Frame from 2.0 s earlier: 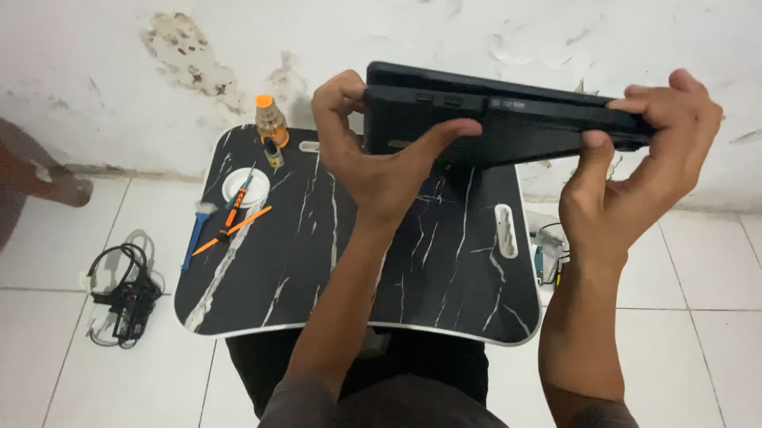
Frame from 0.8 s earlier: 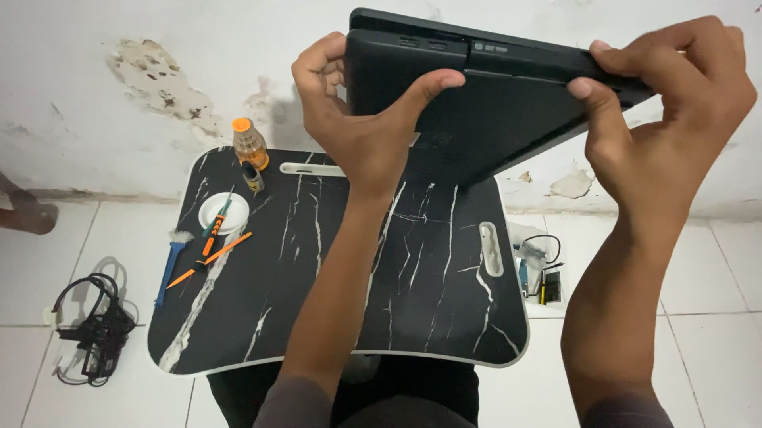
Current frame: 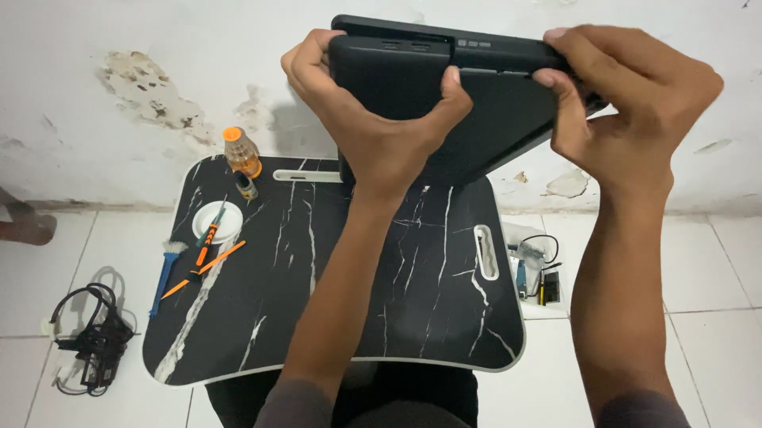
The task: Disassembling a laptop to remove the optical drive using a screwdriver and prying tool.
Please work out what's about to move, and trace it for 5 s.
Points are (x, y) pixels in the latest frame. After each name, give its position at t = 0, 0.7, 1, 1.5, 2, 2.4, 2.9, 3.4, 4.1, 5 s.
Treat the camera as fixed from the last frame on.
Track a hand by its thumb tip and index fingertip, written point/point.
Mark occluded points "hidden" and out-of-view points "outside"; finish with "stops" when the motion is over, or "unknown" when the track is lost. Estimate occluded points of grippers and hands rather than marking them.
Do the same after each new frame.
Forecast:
black Acer laptop: (467, 97) (465, 97) (462, 103) (469, 119) (483, 136) (463, 219) (426, 262) (448, 214) (378, 243) (380, 257)
silver optical drive with black bezel: (512, 50) (509, 52) (509, 60) (515, 85) (530, 121) (500, 238) (454, 324) (359, 276) (268, 231) (276, 244)
left hand: (447, 78)/(344, 41) (445, 73)/(339, 39) (439, 79)/(345, 48) (441, 104)/(350, 78) (449, 136)/(356, 118) (420, 239)/(342, 232) (370, 312)/(279, 318) (311, 301)/(261, 297) (283, 319)/(272, 300) (324, 323)/(261, 302)
right hand: (548, 54)/(550, 39) (552, 44)/(556, 51) (550, 55)/(556, 53) (549, 84)/(570, 83) (631, 147)/(691, 72) (502, 205)/(522, 198) (517, 280)/(507, 252) (510, 213)/(580, 111) (351, 201)/(315, 156) (346, 218)/(319, 192)

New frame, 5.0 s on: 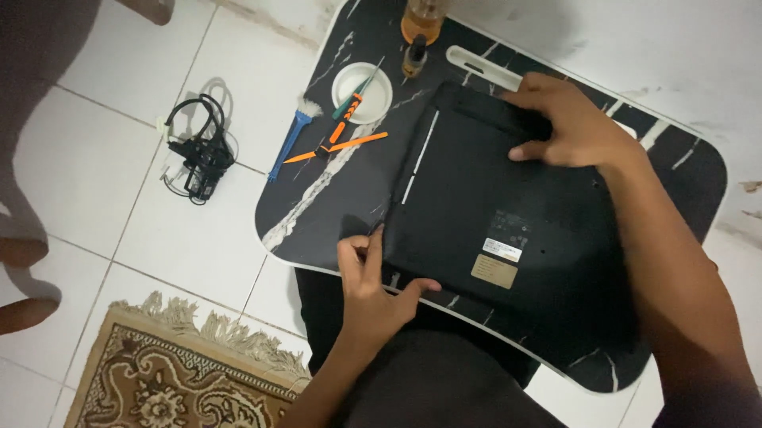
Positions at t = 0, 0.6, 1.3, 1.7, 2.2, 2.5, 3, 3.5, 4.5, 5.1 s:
black Acer laptop: (518, 216) (513, 211) (537, 214) stops
orange and black screwdriver: (346, 114) (344, 110) (454, 168) (506, 41) (486, 38) (481, 17) (478, 18) (481, 18) (498, 13) (496, 18)
left hand: (436, 274)/(383, 225) (339, 156)/(325, 138) (465, 186)/(454, 167) (418, 158)/(413, 140) (431, 168)/(415, 140) (434, 168)/(415, 137) (449, 173)/(421, 126) (450, 175)/(422, 128) (419, 130)/(419, 110) (414, 127)/(400, 149)
right hand: (509, 157)/(489, 105) (513, 156)/(509, 96) (483, 166)/(445, 165) (509, 30)/(506, 29) (492, 27)/(478, 30) (475, 22)/(473, 4) outside (504, 6)/(485, 1) outside (517, 8)/(500, 2)

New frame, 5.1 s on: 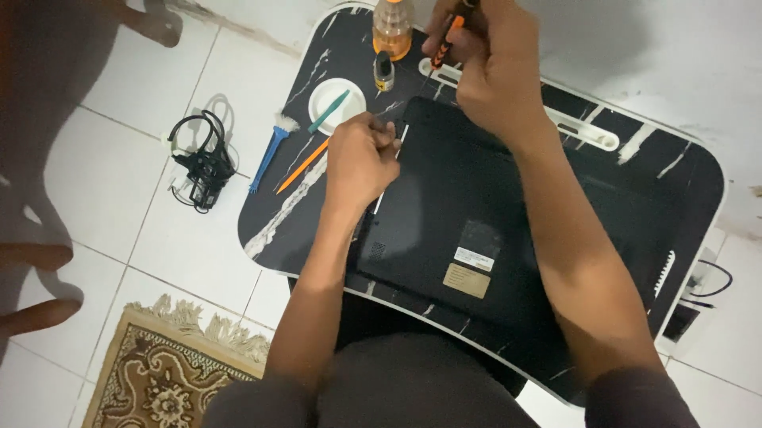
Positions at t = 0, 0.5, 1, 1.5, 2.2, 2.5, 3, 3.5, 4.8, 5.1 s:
orange and black screwdriver: (450, 36) (453, 44) (472, 46) (415, 202) (393, 226) (393, 234) (378, 233) hidden (424, 200) (475, 156)
silver optical drive with black bezel: (394, 155) (394, 155) (394, 155) (394, 155) (394, 155) (394, 155) (394, 155) (394, 155) (398, 170) (396, 169)
left hand: (391, 139)/(376, 161) (445, 179)/(409, 130) (411, 174)/(391, 135) (380, 200)/(382, 181) (379, 200)/(382, 187) (387, 202)/(383, 187) (389, 204)/(385, 192) (387, 199)/(389, 169) (385, 199)/(376, 203) (378, 191)/(373, 200)
right hand: (460, 27)/(439, 24) (434, 36)/(428, 17) (480, 19)/(467, 25) (415, 192)/(410, 171) (382, 222)/(380, 219) (395, 220)/(373, 229) (385, 230)/(346, 227) (408, 223)/(354, 228) (431, 186)/(424, 156) (504, 124)/(509, 98)

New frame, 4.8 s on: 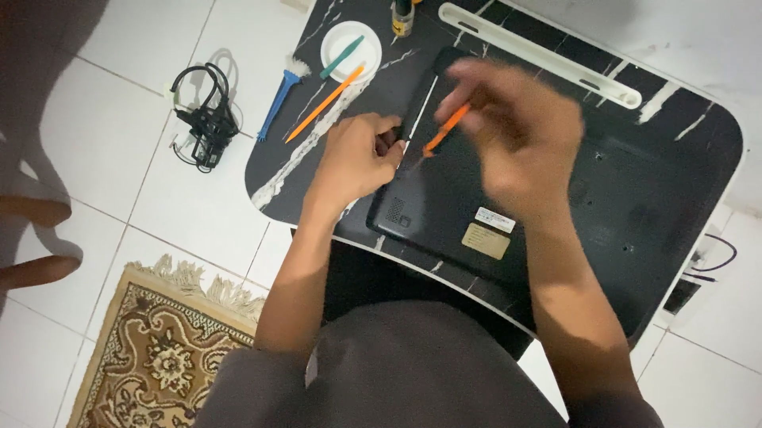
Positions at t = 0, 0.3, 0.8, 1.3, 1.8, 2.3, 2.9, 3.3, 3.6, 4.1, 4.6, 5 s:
orange and black screwdriver: (450, 124) (499, 92) (514, 96) (518, 94) (530, 86) (550, 95) (492, 185) (489, 178) (526, 186) (540, 176) (631, 224) (621, 217)
silver optical drive with black bezel: (413, 117) (411, 116) (381, 106) (324, 97) (354, 126) (362, 132) (361, 132) (365, 141) (390, 138) (374, 180) (371, 191) (376, 189)
small metal bracket: hidden hidden hidden (381, 113) (403, 150) (403, 160) (392, 151) (394, 166) (441, 165) (438, 190) (436, 210) (450, 208)
left hand: (398, 148)/(389, 152) (392, 139)/(386, 150) (326, 136)/(322, 94) (255, 112)/(264, 94) (289, 132)/(297, 116) (313, 144)/(321, 127) (322, 156)/(333, 138) (320, 161)/(330, 142) (343, 164)/(349, 139) (358, 197)/(359, 157) (357, 209)/(354, 163) (362, 208)/(354, 160)
right hand: (459, 109)/(455, 73) (533, 56)/(541, 25) (547, 50)/(548, 23) (550, 54)/(550, 24) (569, 44)/(576, 13) (591, 44)/(603, 15) (437, 167)/(452, 136) (452, 152)/(456, 136) (473, 178)/(470, 167) (501, 175)/(483, 178) outside/(678, 210) outside/(666, 201)

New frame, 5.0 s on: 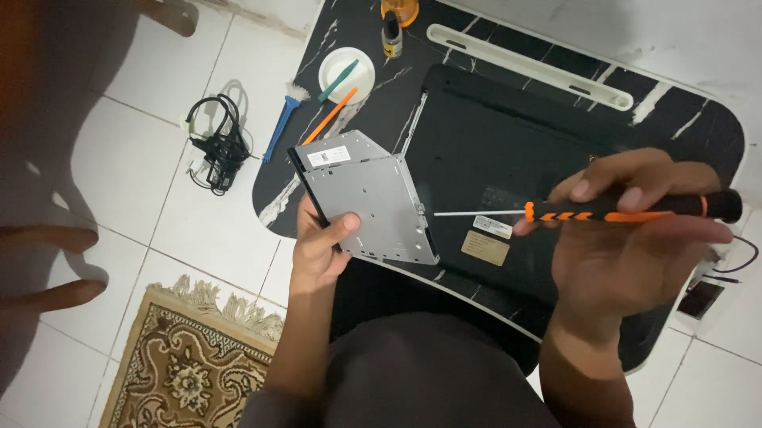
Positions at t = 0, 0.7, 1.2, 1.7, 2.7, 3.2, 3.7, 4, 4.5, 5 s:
orange and black screwdriver: (586, 212) (577, 217) (583, 188) (609, 189) (630, 193) (640, 163) (632, 200) (617, 213) (601, 216) (590, 226)
silver optical drive with black bezel: (367, 200) (365, 196) (373, 189) (389, 192) (401, 197) (394, 192) (368, 187) (389, 204) (405, 203) (408, 205)
small metal bracket: (421, 210) (430, 198) (434, 185) (451, 189) (464, 195) (493, 276) (493, 276) (493, 276) (493, 276) (488, 291)
left hand: (354, 219)/(347, 174) (355, 212)/(347, 174) (361, 207)/(354, 169) (374, 210)/(369, 171) (385, 213)/(383, 179) (380, 209)/(377, 180) (363, 200)/(327, 169) (388, 213)/(361, 167) (398, 211)/(362, 162) (470, 303)/(476, 295)
right hand: (720, 232)/(629, 194) (671, 216)/(595, 231) (622, 188)/(660, 130) (645, 196)/(733, 150) (683, 206)/outside (701, 157)/outside (677, 203)/(730, 178) (661, 209)/(700, 191) (630, 206)/(663, 189) (620, 218)/(643, 212)

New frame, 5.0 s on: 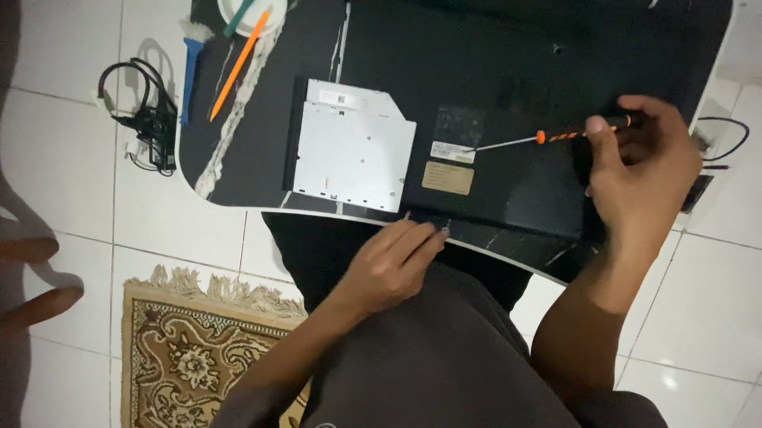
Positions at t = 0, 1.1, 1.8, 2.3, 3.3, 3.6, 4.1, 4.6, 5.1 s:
silver optical drive with black bezel: (350, 147) (350, 147) (350, 147) (338, 159) (386, 225) (389, 230) (404, 238) stops
small metal bracket: (446, 228) (474, 246) (458, 181) (423, 180) (373, 307) (357, 305) (443, 256) (392, 275) (359, 294)
left hand: (439, 244)/(444, 235) (458, 245)/(455, 232) (393, 243)/(381, 130) (364, 217)/(379, 200) (386, 264)/(369, 237) (355, 244)/(373, 245) (382, 235)/(373, 241) (379, 232)/(383, 234) (371, 224)/(390, 238)
right hand: (595, 118)/(621, 106) (477, 237)/(478, 225) (456, 173)/(452, 174) (429, 173)/(420, 167) (411, 235)/(412, 228) (397, 234)/(401, 233) (470, 203)/(495, 199) (447, 214)/(444, 200) (418, 210)/(405, 239)

